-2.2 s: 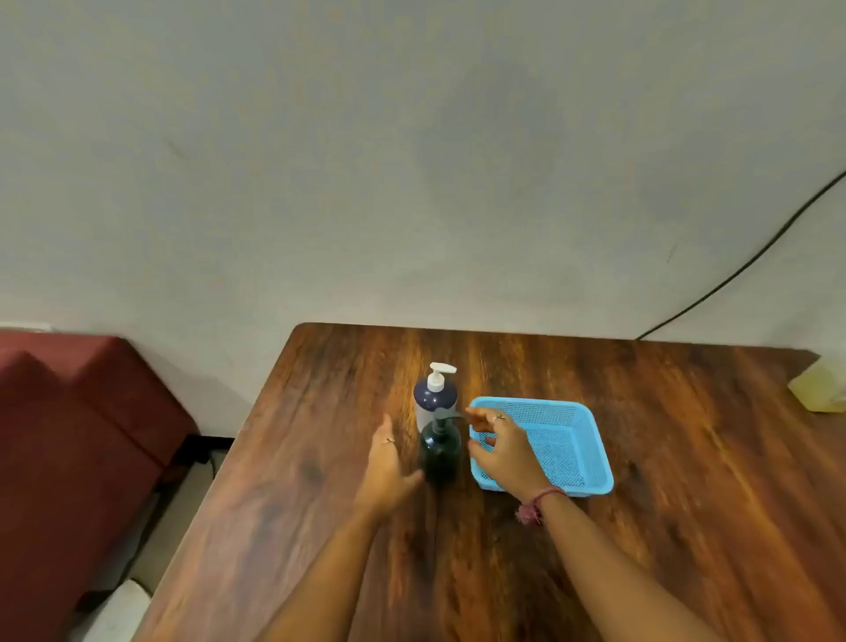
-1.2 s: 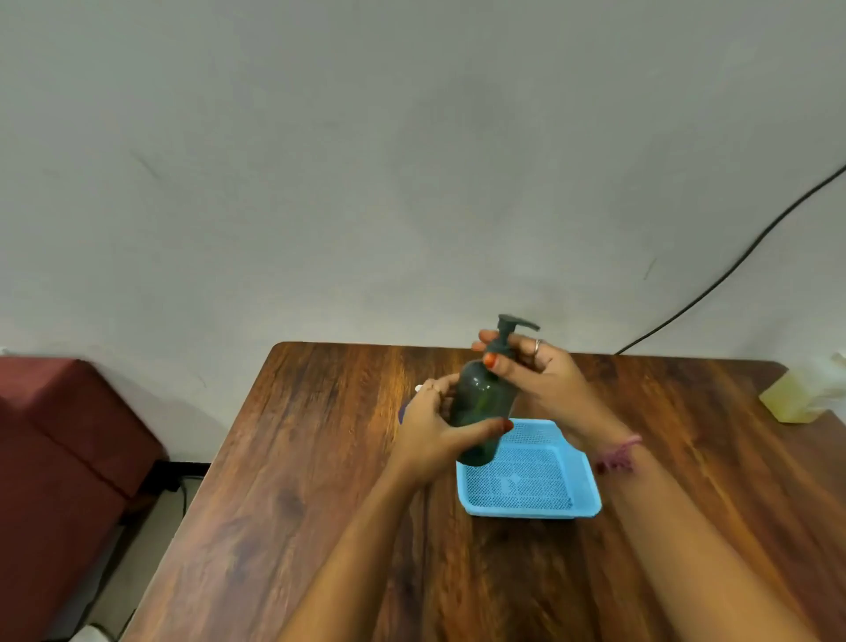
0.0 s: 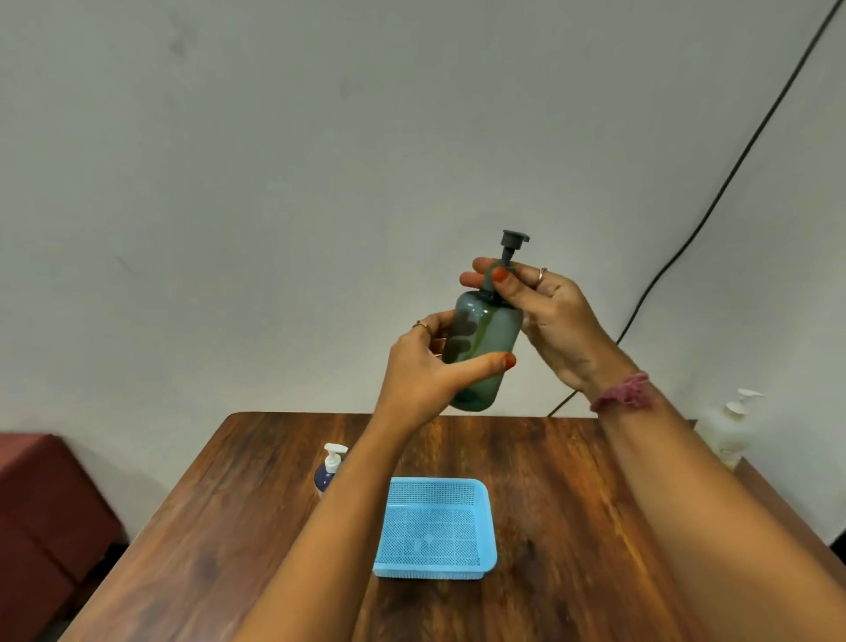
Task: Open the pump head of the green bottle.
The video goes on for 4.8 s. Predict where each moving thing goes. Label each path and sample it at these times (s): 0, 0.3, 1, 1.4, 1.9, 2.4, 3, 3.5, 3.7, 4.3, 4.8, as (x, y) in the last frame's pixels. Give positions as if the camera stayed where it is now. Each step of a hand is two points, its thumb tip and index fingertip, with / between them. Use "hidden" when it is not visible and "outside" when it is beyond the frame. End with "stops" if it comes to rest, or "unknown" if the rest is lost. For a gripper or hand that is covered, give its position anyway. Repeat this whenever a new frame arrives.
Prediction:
green translucent bottle: (480, 348) (488, 346) (477, 351) (475, 355) (481, 361) (485, 369) (488, 375) (490, 380) (490, 386) (398, 454) (344, 559)
dark green pump head with yellow tube: (501, 271) (506, 263) (492, 277) (487, 283) (498, 289) (506, 304) (510, 309) (512, 316) (516, 317) (494, 319) (467, 553)
left hand: (508, 356)/(467, 310) (517, 350)/(470, 306) (506, 359)/(455, 314) (503, 362)/(454, 319) (509, 369)/(460, 325) (513, 382)/(467, 336) (514, 388)/(467, 340) (515, 392)/(469, 343) (514, 398)/(468, 348) (423, 478)/(394, 428) (370, 590)/(350, 538)
right hand: (494, 271)/(476, 267) (480, 275)/(494, 258) (489, 287)/(491, 259) (488, 287)/(504, 241) (474, 293)/(498, 254) (488, 323)/(504, 263) (485, 328)/(500, 276) (496, 328)/(509, 247) (483, 338)/(503, 273) (478, 326)/(498, 288) (475, 558)/(487, 543)

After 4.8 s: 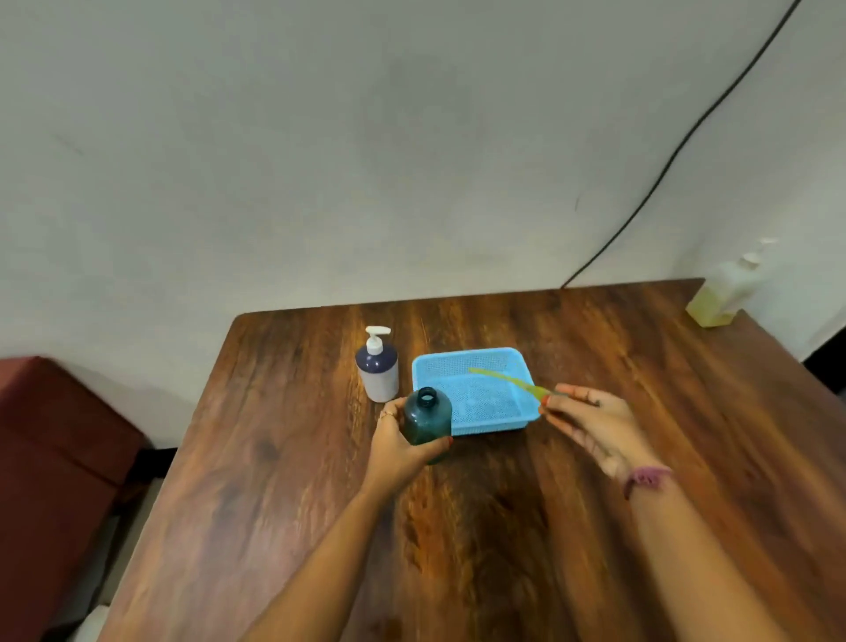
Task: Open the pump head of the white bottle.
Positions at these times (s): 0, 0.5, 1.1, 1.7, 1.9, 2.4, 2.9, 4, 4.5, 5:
green translucent bottle: (427, 420) (455, 467) (463, 477) (469, 464) stops
dark green pump head with yellow tube: (553, 398) (520, 523) (506, 526) (481, 464) stops
white square bottle of yellow liquid: (722, 295) (722, 295) (722, 295) (722, 295) (722, 295) (722, 295) (728, 292) (679, 220) (583, 233) (567, 234)
white pump head with clear tube: (752, 258) (752, 258) (752, 258) (752, 258) (752, 258) (752, 258) (745, 260) (724, 117) (631, 102) (614, 91)
left hand: (452, 443)/(421, 404) (480, 492)/(446, 452) (492, 499)/(444, 445) (537, 367)/(525, 361) (617, 331)/(608, 325) (739, 298)/(719, 280) (746, 303)/(713, 279) (709, 218)/(658, 186) (609, 228)/(555, 182) (598, 227)/(537, 180)
right hand: (546, 405)/(551, 393) (510, 516)/(523, 524) (500, 509)/(527, 512) (619, 402)/(629, 407) (692, 355)/(700, 356) (790, 266)/(800, 263) (738, 264)/(747, 259) (721, 131)/(703, 119) (626, 128)/(624, 82) (585, 104)/(628, 58)

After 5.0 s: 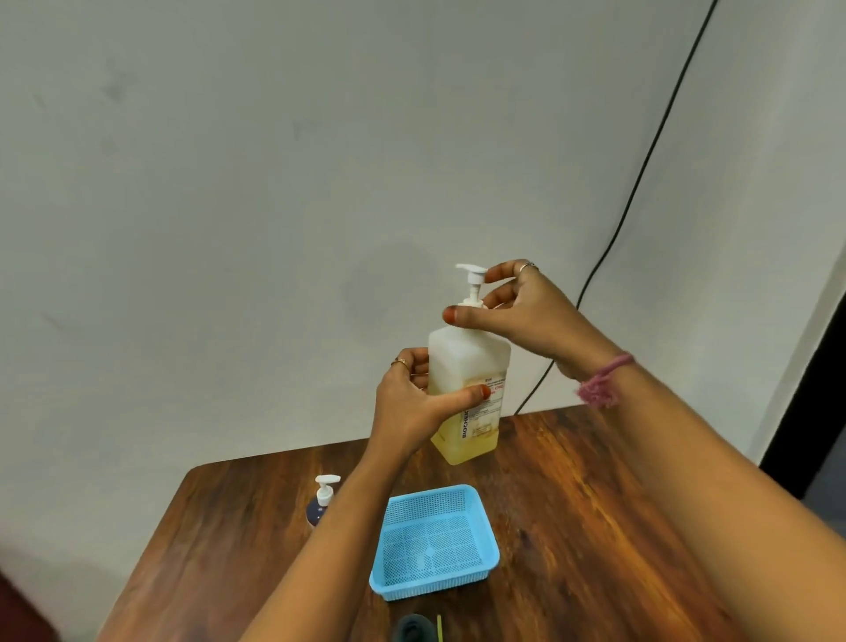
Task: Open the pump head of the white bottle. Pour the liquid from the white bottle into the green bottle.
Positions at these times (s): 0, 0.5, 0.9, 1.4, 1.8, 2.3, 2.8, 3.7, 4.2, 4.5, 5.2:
white square bottle of yellow liquid: (468, 392) (460, 399) (458, 403) (460, 404) (460, 413) (461, 421) (449, 441) (433, 452) (459, 448) (476, 447) (526, 596)
white pump head with clear tube: (473, 297) (468, 313) (463, 323) (471, 314) (472, 306) (481, 316) (512, 295) (537, 293) (576, 292) (631, 300) (616, 604)
left hand: (486, 388)/(440, 350) (482, 402)/(436, 360) (477, 406)/(433, 365) (475, 406)/(432, 367) (475, 414)/(434, 376) (477, 424)/(435, 386) (464, 451)/(426, 410) (450, 459)/(412, 421) (477, 457)/(437, 416) (496, 456)/(451, 420) (539, 619)/(506, 567)
right hand: (449, 310)/(481, 274) (449, 313)/(465, 269) (467, 339)/(467, 274) (445, 316)/(478, 256) (473, 322)/(455, 260) (476, 333)/(462, 288) (518, 308)/(496, 267) (540, 306)/(521, 258) (573, 304)/(551, 253) (622, 305)/(611, 268) (603, 602)/(601, 601)

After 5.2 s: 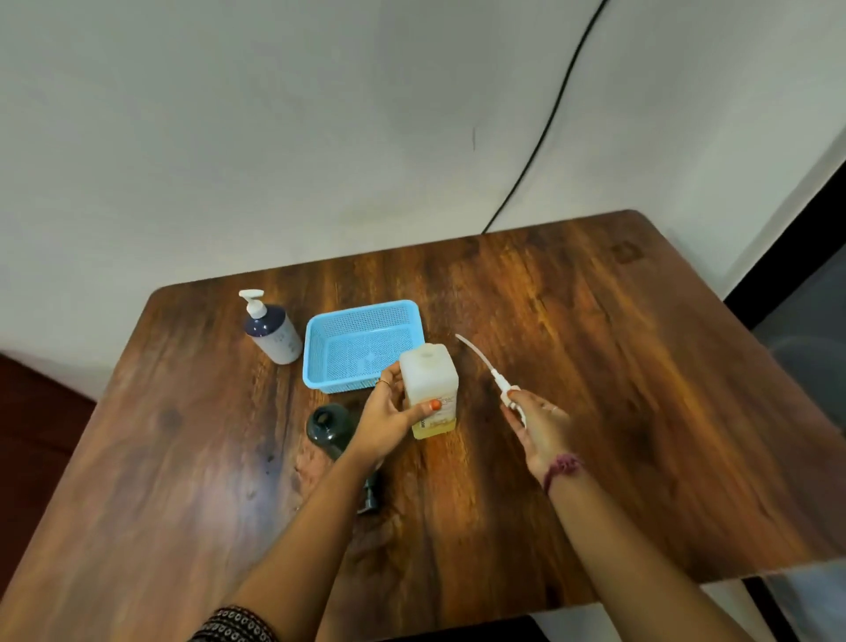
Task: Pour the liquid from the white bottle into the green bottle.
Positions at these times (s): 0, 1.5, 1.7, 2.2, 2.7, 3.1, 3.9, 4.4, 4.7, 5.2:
green translucent bottle: (333, 432) (333, 432) (333, 432) (330, 428) (292, 359) (234, 243) (144, 108) (138, 99) (136, 105) (118, 103)
white square bottle of yellow liquid: (430, 389) (420, 410) (421, 408) (422, 408) (395, 354) (342, 224) (232, 10) outside outside outside
white pump head with clear tube: (512, 396) (262, 377) stops
left hand: (434, 407)/(413, 367) (327, 451)/(276, 401) (353, 460)/(310, 404) (344, 455)/(328, 413) (306, 389)/(283, 342) (251, 273)/(218, 211) (168, 126)/(107, 47) (168, 117)/(99, 40) (166, 122)/(97, 45) (156, 125)/(76, 45)
right hand: (506, 394)/(508, 394) (432, 445)/(462, 391) (401, 444)/(448, 378) (397, 430)/(434, 386) (360, 375)/(399, 338) (311, 248)/(343, 205) (226, 86)/outside (237, 73)/outside (231, 66)/outside (226, 55)/outside

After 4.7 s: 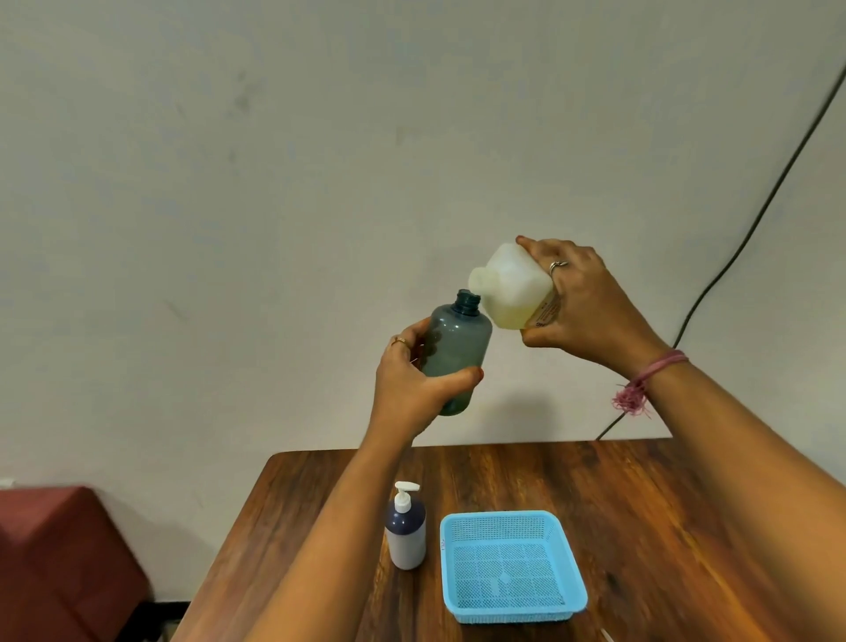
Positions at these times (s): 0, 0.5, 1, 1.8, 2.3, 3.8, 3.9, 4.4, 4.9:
left hand: (480, 372)/(434, 315) (475, 375)/(430, 318) (469, 378)/(423, 320) (465, 379)/(420, 323) (468, 378)/(422, 321) stops

